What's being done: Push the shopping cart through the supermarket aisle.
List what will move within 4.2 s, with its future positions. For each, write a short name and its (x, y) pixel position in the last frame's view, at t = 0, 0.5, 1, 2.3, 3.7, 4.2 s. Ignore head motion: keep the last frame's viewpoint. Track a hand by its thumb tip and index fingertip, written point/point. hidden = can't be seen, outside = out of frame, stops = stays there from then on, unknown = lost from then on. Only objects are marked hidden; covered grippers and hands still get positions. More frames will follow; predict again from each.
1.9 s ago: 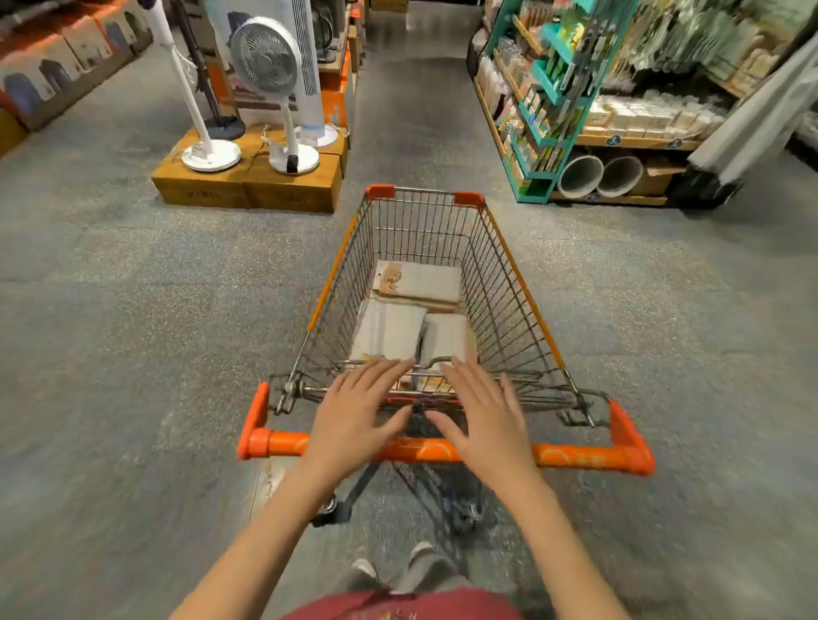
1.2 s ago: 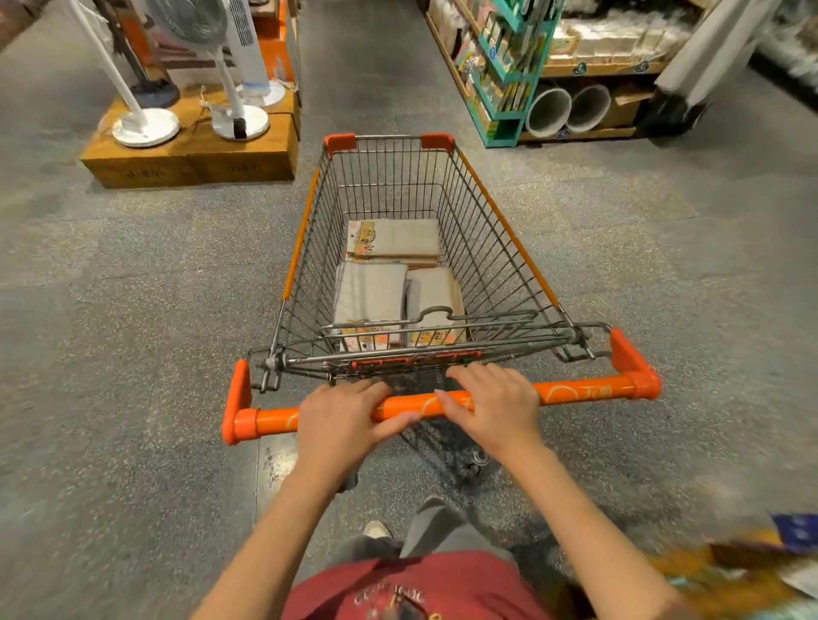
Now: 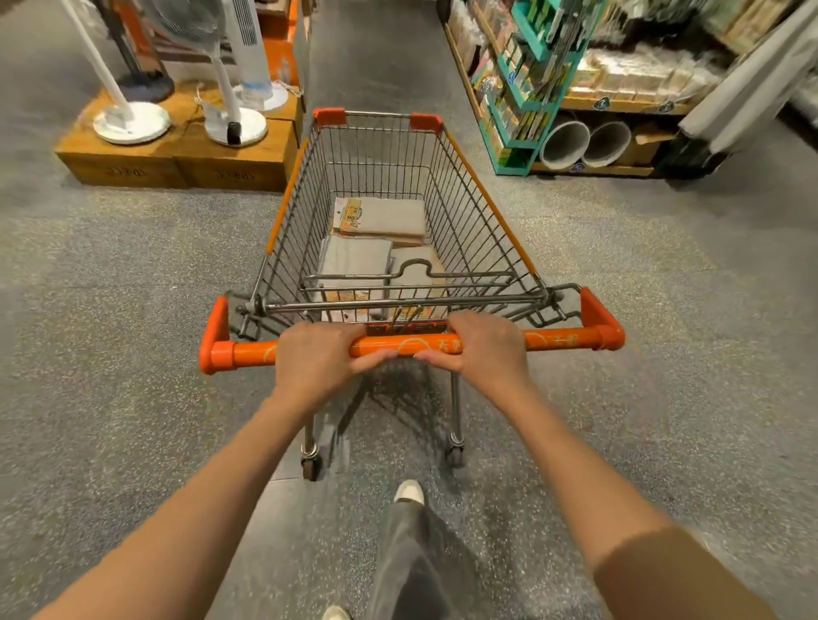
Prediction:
orange-trimmed wire shopping cart: (396, 249) (400, 143) (392, 92) outside outside outside
left hand: (399, 346)/(350, 352) (399, 198)/(362, 209) (391, 124)/(360, 134) outside outside outside
right hand: (414, 354)/(452, 335) (403, 212)/(431, 210) (399, 129)/(418, 127) outside outside outside

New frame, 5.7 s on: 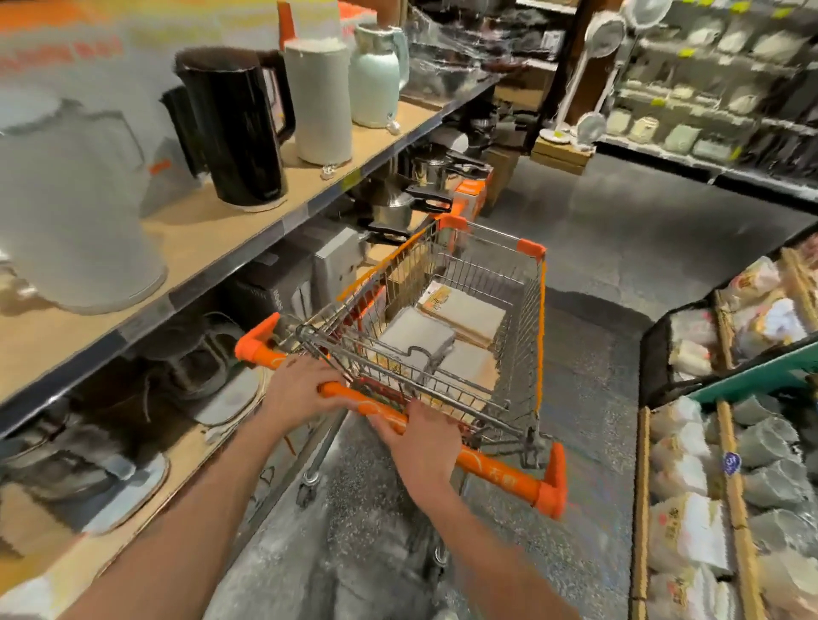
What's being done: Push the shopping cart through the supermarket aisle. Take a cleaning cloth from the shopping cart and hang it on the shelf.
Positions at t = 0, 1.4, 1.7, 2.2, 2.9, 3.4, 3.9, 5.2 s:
orange-trimmed wire shopping cart: (435, 352) (409, 349) stops
white cleaning cloth pack with yellow label: (461, 311) (461, 311) (461, 311) (461, 311) (461, 311) (460, 372) (463, 379) (458, 368)
left hand: (363, 397)/(343, 393) (479, 320)/(450, 305) (509, 319)/(483, 297) (503, 286)/(475, 269) (461, 277)/(437, 276) (441, 283)/(418, 288) (439, 294)/(417, 299) (446, 275)/(428, 274)
right hand: (371, 412)/(414, 417) (494, 325)/(474, 311) (552, 301)/(530, 277) (534, 264)/(522, 246) (462, 262)/(456, 251) (440, 284)/(432, 273) (438, 292)/(430, 285) (442, 275)/(434, 268)

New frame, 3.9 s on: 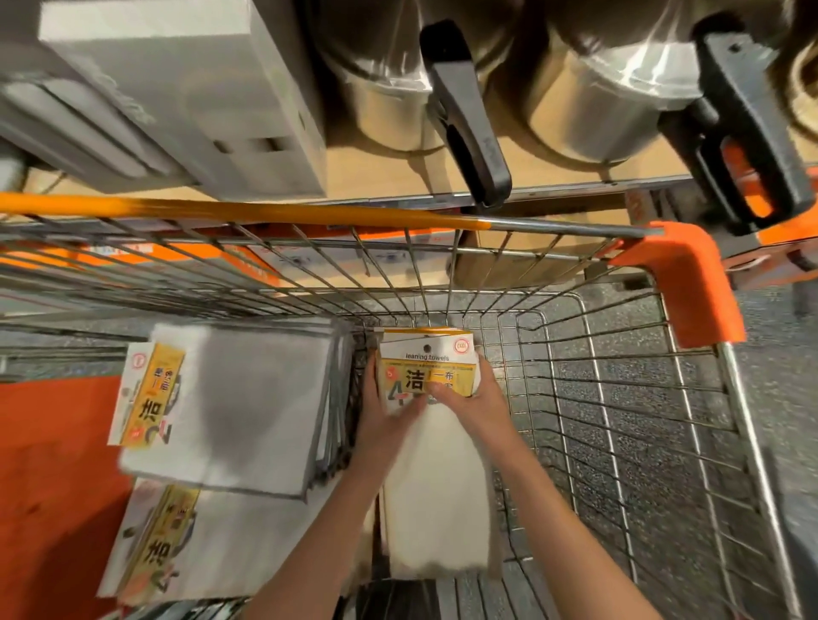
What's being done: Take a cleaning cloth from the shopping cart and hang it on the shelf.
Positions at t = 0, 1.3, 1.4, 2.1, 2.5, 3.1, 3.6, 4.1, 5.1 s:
white cleaning cloth pack with yellow label: (436, 454) (442, 464) (447, 468) outside hidden hidden hidden hidden hidden
left hand: (425, 402)/(387, 353) (442, 412)/(406, 365) (457, 416)/(400, 359) (361, 498)/(244, 352) unknown
right hand: (432, 393)/(452, 360) (443, 397)/(479, 353) (446, 400)/(479, 358) (428, 533)/(535, 304) unknown

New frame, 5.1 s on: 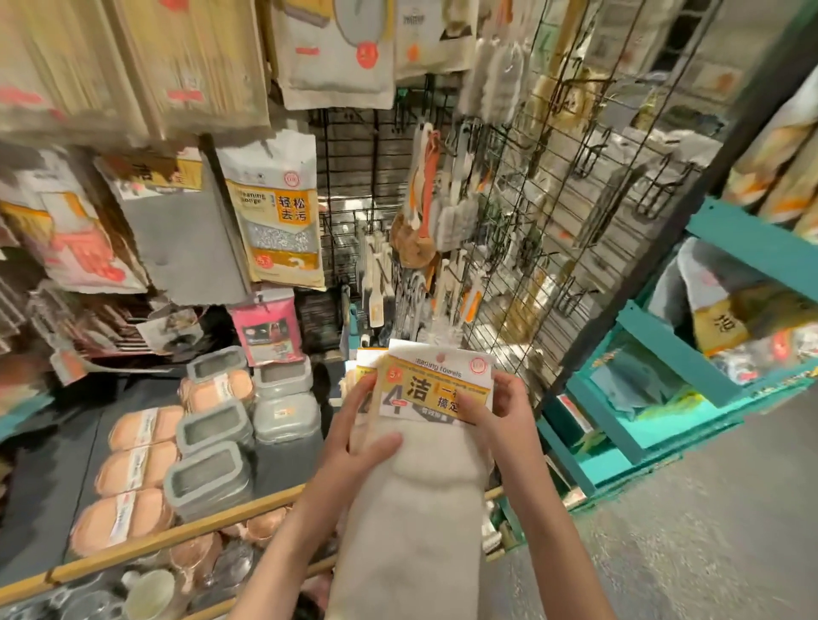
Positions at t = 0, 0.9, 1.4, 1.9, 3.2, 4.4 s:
white cleaning cloth pack with yellow label: (419, 486) (388, 354) (368, 314) (360, 307) (342, 248) (342, 248)
white cleaning cloth pack with yellow label: hidden (327, 375) (307, 363) (313, 345) (327, 369) (341, 360)
left hand: (405, 441)/(377, 374) (305, 364)/(262, 340) (275, 374)/(239, 340) (283, 359)/(245, 325) (297, 357)/(252, 317) (279, 353)/(221, 329)
right hand: (456, 393)/(477, 373) (391, 301)/(393, 283) (372, 283)/(367, 270) (370, 284)/(362, 269) (305, 328)/(308, 304) (341, 304)/(330, 277)

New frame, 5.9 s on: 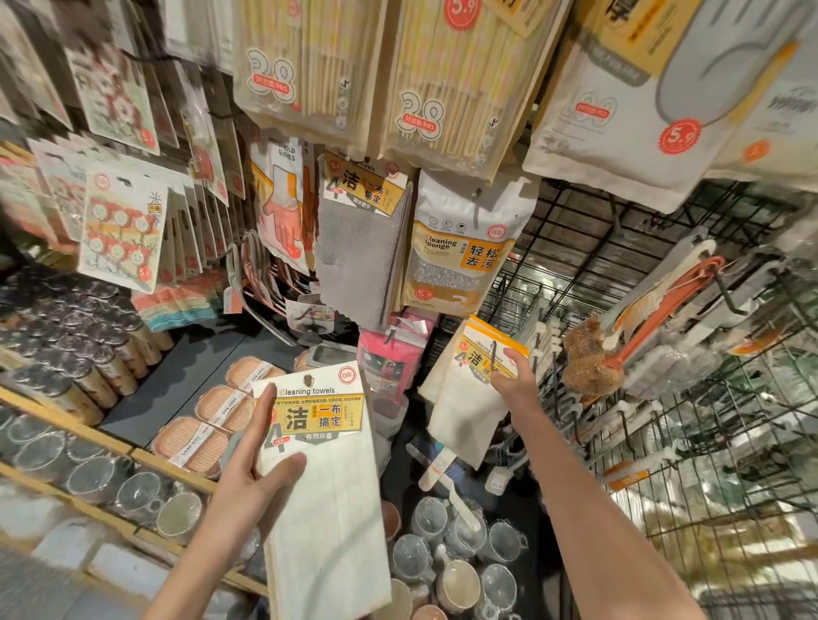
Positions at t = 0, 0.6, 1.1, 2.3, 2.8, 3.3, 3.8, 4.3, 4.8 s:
white cleaning cloth pack with yellow label: (476, 394) (468, 393) (460, 399) (460, 399) (460, 399) (460, 399) hidden hidden hidden
white cleaning cloth pack with yellow label: (326, 492) (336, 492) (336, 509) (333, 507) (414, 490) (457, 455) (473, 418) (469, 399) (476, 384)
white cleaning cloth pack with yellow label: hidden hidden hidden hidden (325, 465) (325, 462) (327, 465) (330, 472) (352, 499)
left hand: (303, 451)/(269, 385) (314, 447)/(273, 372) (327, 452)/(269, 378) (322, 444)/(285, 384) (308, 437)/(280, 383) (302, 434)/(275, 377) (298, 433)/(270, 382) (300, 437)/(268, 380) (321, 457)/(303, 398)
right hand: (495, 376)/(501, 351) (475, 371)/(495, 345) (369, 413)/(383, 377) (383, 415)/(412, 374) (461, 416)/(468, 401) (501, 401)/(503, 386) (506, 390)/(498, 367) (495, 380)/(503, 361) (393, 406)/(408, 358)

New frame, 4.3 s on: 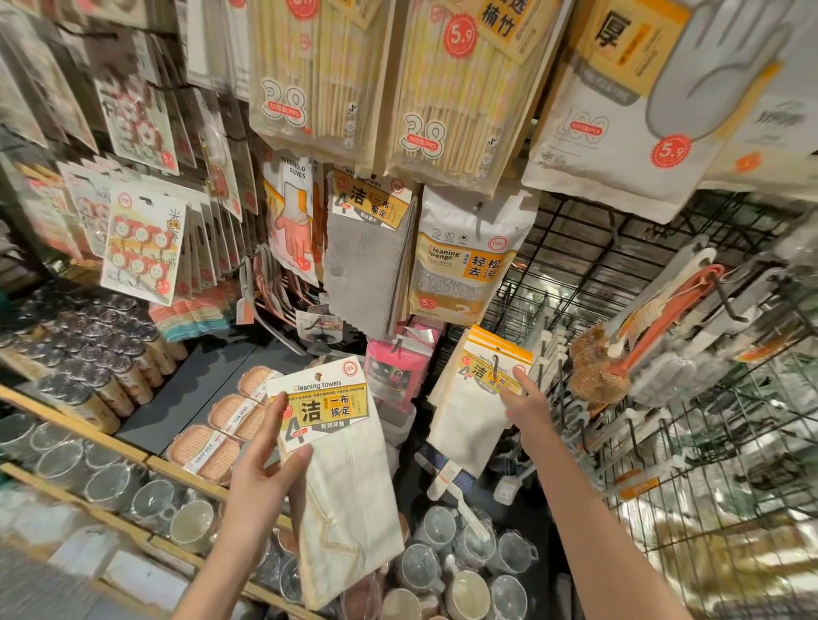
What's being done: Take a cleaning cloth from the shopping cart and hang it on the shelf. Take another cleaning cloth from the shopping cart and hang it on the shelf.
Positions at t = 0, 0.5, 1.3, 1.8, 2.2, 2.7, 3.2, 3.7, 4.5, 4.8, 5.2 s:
white cleaning cloth pack with yellow label: (477, 407) (481, 391) (481, 391) (481, 391) hidden hidden hidden hidden hidden hidden hidden
white cleaning cloth pack with yellow label: (341, 476) (362, 502) (394, 515) (475, 456) (480, 441) (475, 409) (476, 406) (502, 417) hidden hidden hidden
left hand: (312, 442)/(281, 388) (332, 462)/(315, 404) (337, 473)/(332, 433) (341, 465)/(344, 443) (328, 459)/(334, 439) (325, 453)/(328, 432) (318, 461)/(322, 439) (311, 537)/(291, 486) unknown
right hand: (502, 388)/(510, 368) (402, 413)/(416, 366) (438, 452)/(428, 417) (515, 418)/(514, 389) (509, 418)/(507, 388) (495, 397)/(504, 369) (490, 398)/(502, 375) (414, 459)/(426, 414) outside unknown

